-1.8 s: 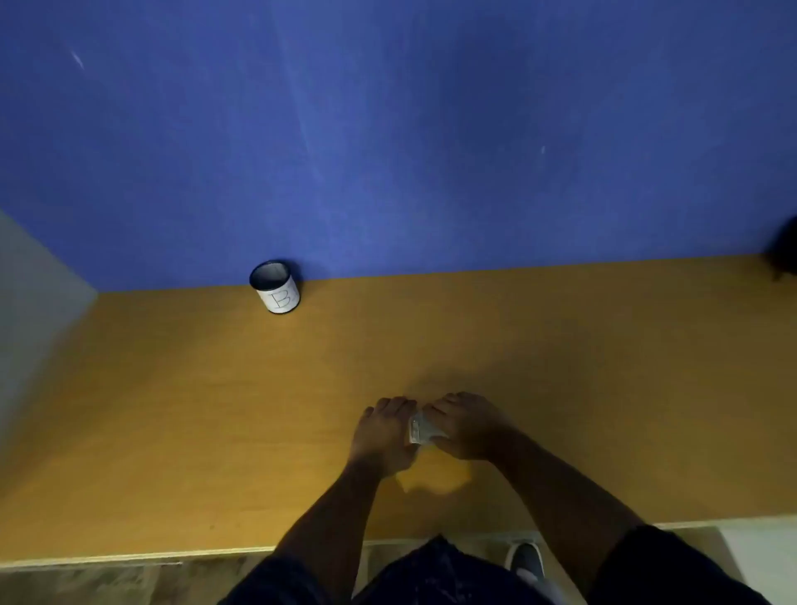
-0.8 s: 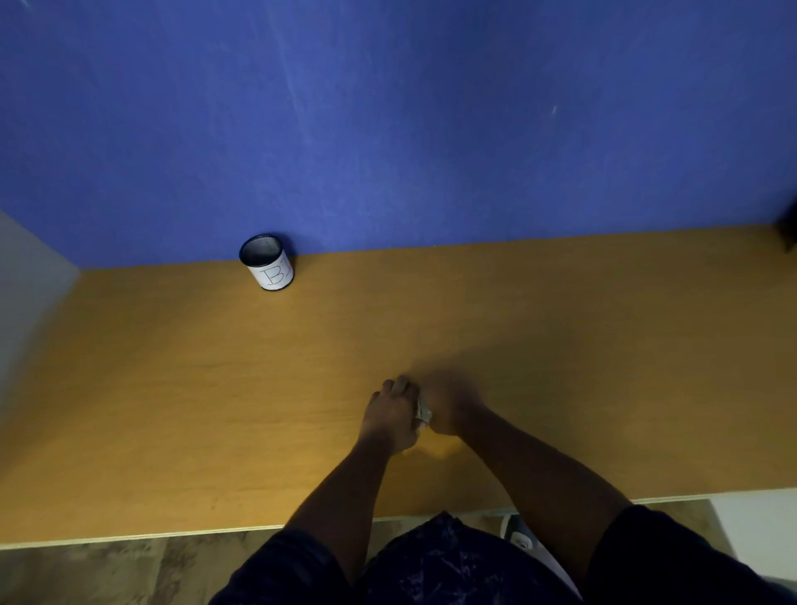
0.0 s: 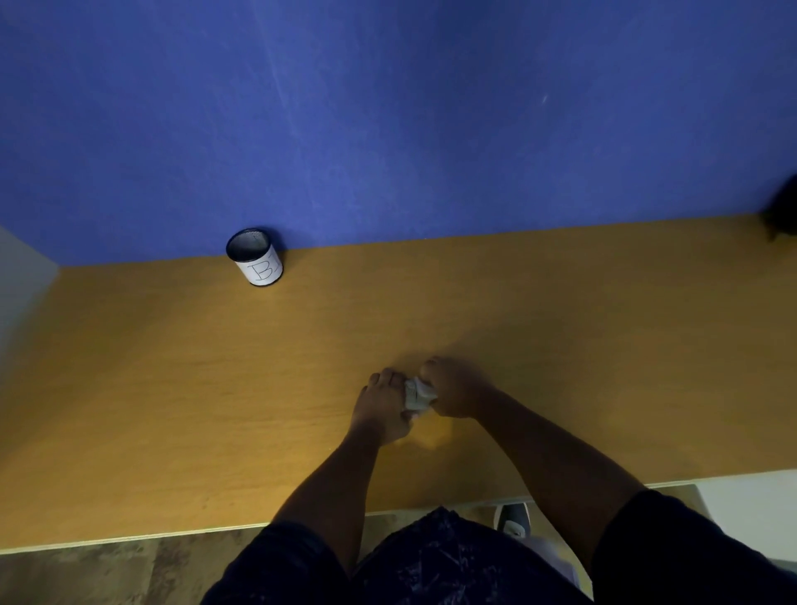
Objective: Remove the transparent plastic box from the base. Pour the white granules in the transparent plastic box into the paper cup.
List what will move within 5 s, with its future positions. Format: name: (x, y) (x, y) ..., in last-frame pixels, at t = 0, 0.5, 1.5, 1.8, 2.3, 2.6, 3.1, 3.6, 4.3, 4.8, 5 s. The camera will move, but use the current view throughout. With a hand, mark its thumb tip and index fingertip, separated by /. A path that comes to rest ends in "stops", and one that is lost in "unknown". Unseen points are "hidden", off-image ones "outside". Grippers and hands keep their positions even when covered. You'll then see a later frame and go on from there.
gray hole punch base: (420, 393) (461, 362) (525, 388) (527, 376) (533, 387) stops
transparent plastic box: hidden (430, 397) (435, 398) (436, 401) (435, 379) (419, 354) (360, 310) (290, 283) (255, 240) (242, 245) (241, 247)
left hand: (414, 417)/(403, 378) (415, 418)/(407, 385) (417, 417)/(418, 380) (419, 421)/(416, 383) (422, 404)/(408, 369) (405, 377)/(395, 342) (360, 331)/(338, 298) (293, 304)/(272, 277) (252, 263)/(224, 240) stops
right hand: (433, 406)/(427, 380) (456, 367)/(476, 353) (523, 378)/(541, 386) (517, 371)/(545, 375) (464, 371)/(459, 373) (447, 351)/(442, 350) (391, 304)/(386, 303) (320, 273)/(314, 271) (277, 231)/(279, 233) (246, 233)/(256, 239) (245, 234)/(251, 238)

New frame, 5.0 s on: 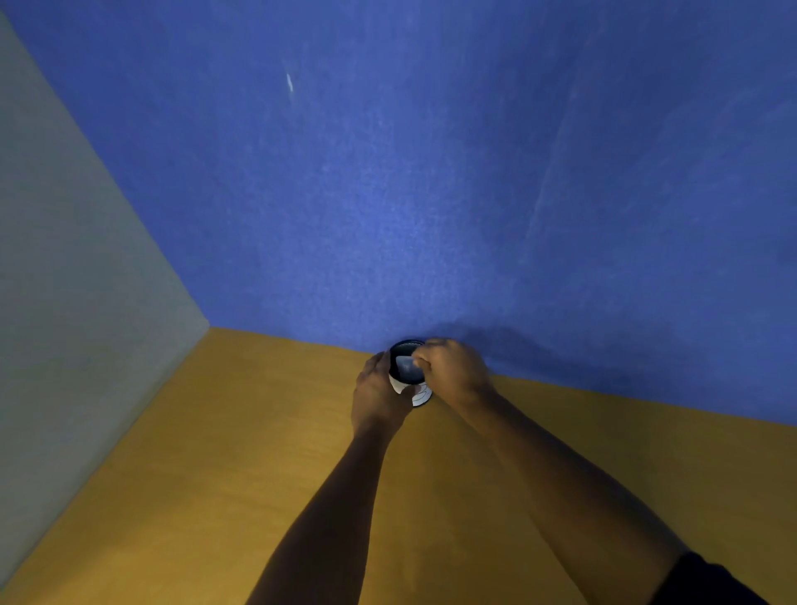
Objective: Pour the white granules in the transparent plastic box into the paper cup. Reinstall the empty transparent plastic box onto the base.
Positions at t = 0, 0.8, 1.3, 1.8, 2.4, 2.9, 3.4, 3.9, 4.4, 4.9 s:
transparent plastic box: (410, 367) (430, 353) (530, 446) outside outside outside outside outside outside outside
left hand: (419, 387)/(391, 354) (424, 386)/(388, 345) (522, 477)/(492, 415) outside/(565, 565) outside outside outside outside outside outside
right hand: (420, 355)/(422, 357) (460, 349)/(458, 351) (563, 458)/(571, 465) outside outside outside outside outside outside outside

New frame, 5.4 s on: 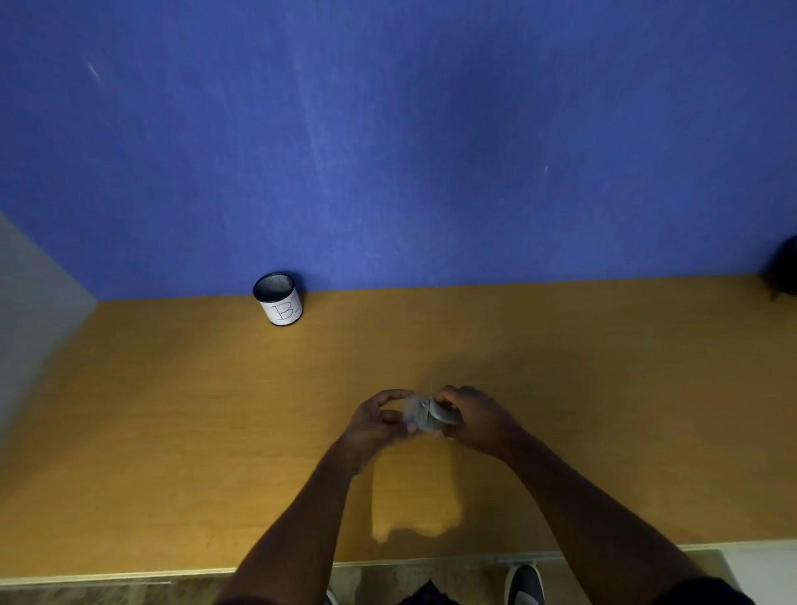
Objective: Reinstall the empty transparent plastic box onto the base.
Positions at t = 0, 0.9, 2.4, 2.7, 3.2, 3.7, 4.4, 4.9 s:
gray hole punch base: (435, 415) (426, 390) (430, 403) (429, 403) (423, 402) (423, 391) (422, 382) (406, 369)
left hand: (416, 438)/(413, 405) (423, 407)/(416, 380) (411, 384)/(417, 382) (415, 381)/(415, 380) (407, 384)/(408, 383) (400, 381)/(400, 378) (400, 369)/(407, 364) (386, 370)/(390, 355)
right hand: (439, 434)/(439, 406) (423, 406)/(422, 378) (434, 377)/(430, 376) (439, 377)/(435, 379) (436, 379)/(432, 374) (435, 382)/(429, 381) (442, 379)/(438, 381) (437, 366)/(436, 362)

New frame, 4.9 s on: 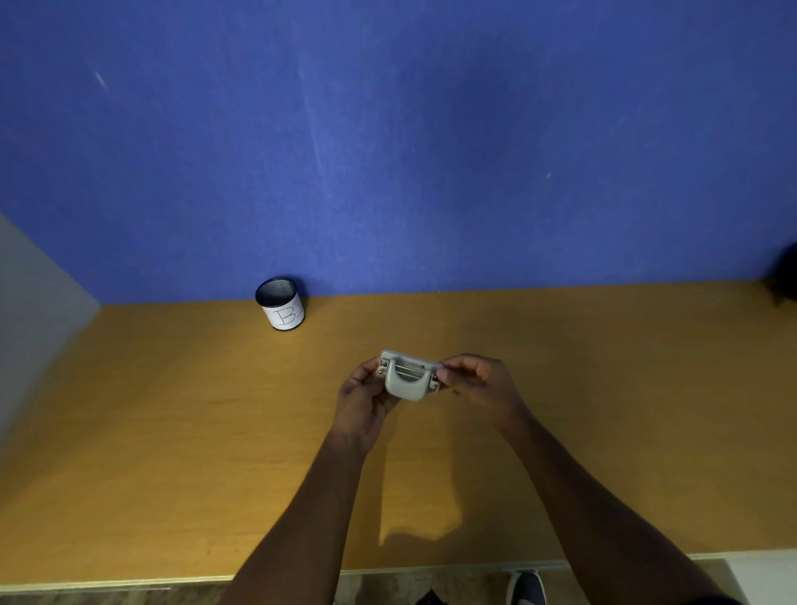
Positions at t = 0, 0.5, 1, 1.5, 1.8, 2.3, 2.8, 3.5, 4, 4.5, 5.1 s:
gray hole punch base: (408, 375) (415, 375) (405, 374) (408, 379) (409, 382) (423, 371) (429, 369) (428, 368) hidden hidden (433, 358)
transparent plastic box: hidden hidden (406, 387) (408, 391) (408, 394) (424, 387) (429, 387) (428, 387) (423, 369) (435, 364) (432, 377)
left hand: (389, 376)/(392, 360) (391, 375)/(397, 364) (383, 379)/(386, 376) (386, 385)/(391, 386) (386, 386)/(391, 388) (401, 366)/(407, 381) (411, 376)/(406, 374) (409, 371)/(405, 372) (399, 361)/(398, 365) (413, 377)/(407, 362) (412, 378)/(412, 365)
right hand: (439, 373)/(438, 368) (447, 370)/(445, 376) (444, 382)/(443, 374) (435, 390)/(432, 373) (435, 396)/(434, 388) (443, 385)/(448, 381) (452, 381)/(455, 381) (453, 379)/(455, 383) (444, 370)/(448, 389) (460, 362)/(459, 389) (441, 368)/(445, 361)

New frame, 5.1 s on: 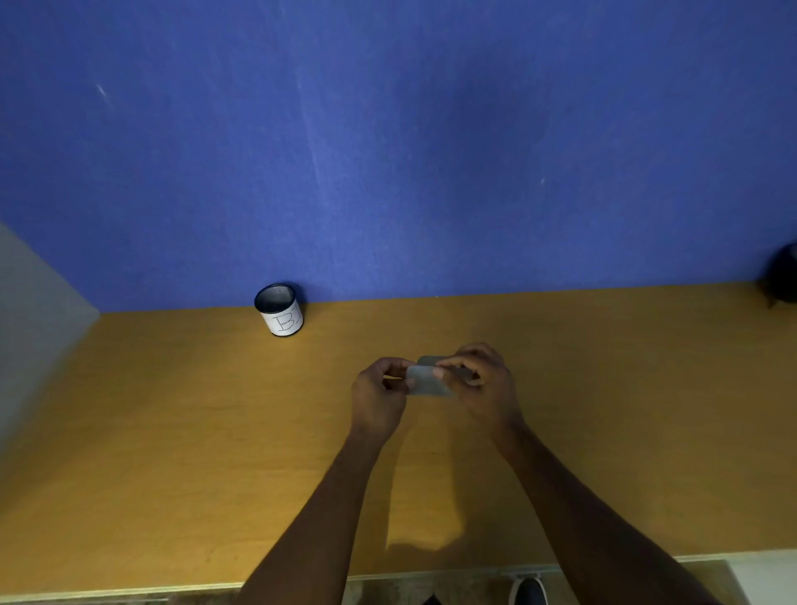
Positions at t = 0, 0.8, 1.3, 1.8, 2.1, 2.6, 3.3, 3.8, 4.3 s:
gray hole punch base: (431, 362) hidden hidden hidden hidden (427, 365) (416, 387) (426, 395) (431, 434)
transparent plastic box: (430, 380) (431, 397) (431, 381) (426, 385) (425, 382) (427, 382) hidden hidden hidden
left hand: (410, 382)/(410, 369) (421, 373)/(423, 375) (406, 365)/(408, 367) (397, 374)/(400, 376) (405, 395)/(398, 379) (406, 378)/(401, 371) (392, 387)/(399, 367) (402, 389)/(407, 379) (408, 436)/(414, 423)
right hand: (439, 372)/(442, 365) (431, 377)/(433, 379) (442, 364)/(454, 356) (448, 365)/(454, 378) (443, 389)/(449, 379) (445, 388)/(452, 380) (454, 380)/(450, 372) (454, 387)/(451, 389) (447, 454)/(445, 418)

